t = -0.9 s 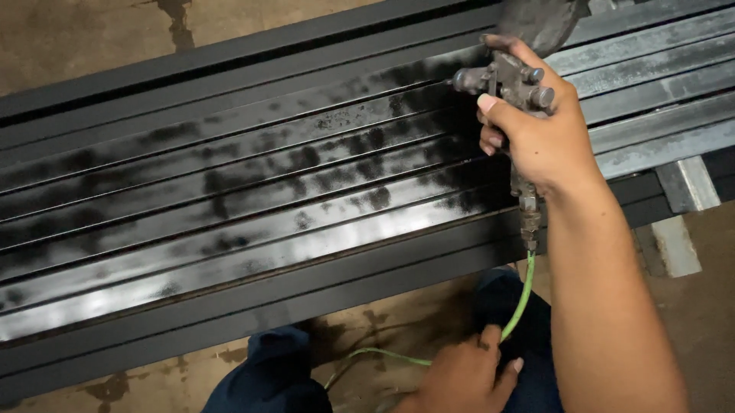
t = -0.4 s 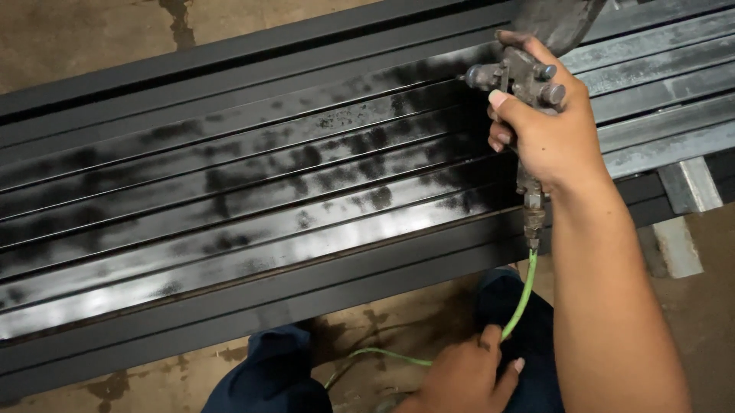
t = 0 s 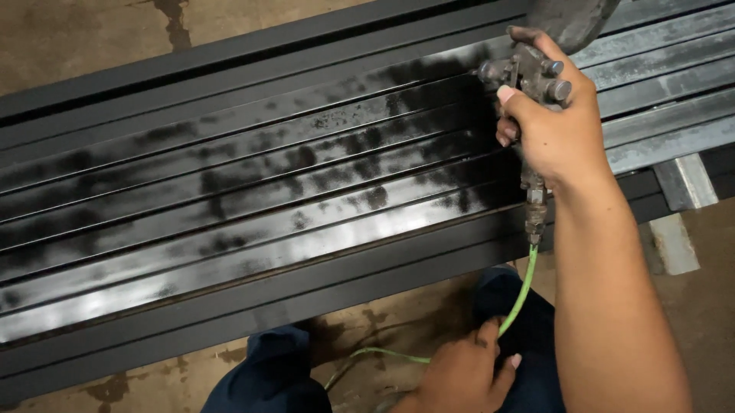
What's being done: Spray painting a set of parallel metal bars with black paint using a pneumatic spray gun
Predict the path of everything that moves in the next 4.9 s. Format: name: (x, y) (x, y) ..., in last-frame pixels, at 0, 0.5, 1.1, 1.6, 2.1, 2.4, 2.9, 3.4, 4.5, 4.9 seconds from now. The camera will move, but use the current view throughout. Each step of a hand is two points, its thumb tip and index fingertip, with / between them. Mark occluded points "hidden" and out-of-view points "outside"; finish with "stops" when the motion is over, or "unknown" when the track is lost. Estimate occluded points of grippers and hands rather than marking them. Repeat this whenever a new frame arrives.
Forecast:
gray metal spray gun: (533, 76) (544, 72) (554, 64) (560, 60) (551, 61) (547, 63) (547, 64) (538, 64) (520, 70) (514, 69)
left hand: (519, 359)/(504, 320) (516, 357)/(500, 307) (515, 354)/(496, 301) (514, 351)/(494, 300) (516, 354)/(498, 302) (518, 358)/(500, 306) stops
right hand: (506, 92)/(506, 35) (518, 90)/(519, 33) (524, 83)/(534, 22) (529, 75)/(540, 14) (519, 79)/(530, 18) (514, 83)/(522, 21) (519, 85)/(527, 23) (508, 84)/(514, 22) (490, 89)/(494, 28) (485, 89)/(489, 26)

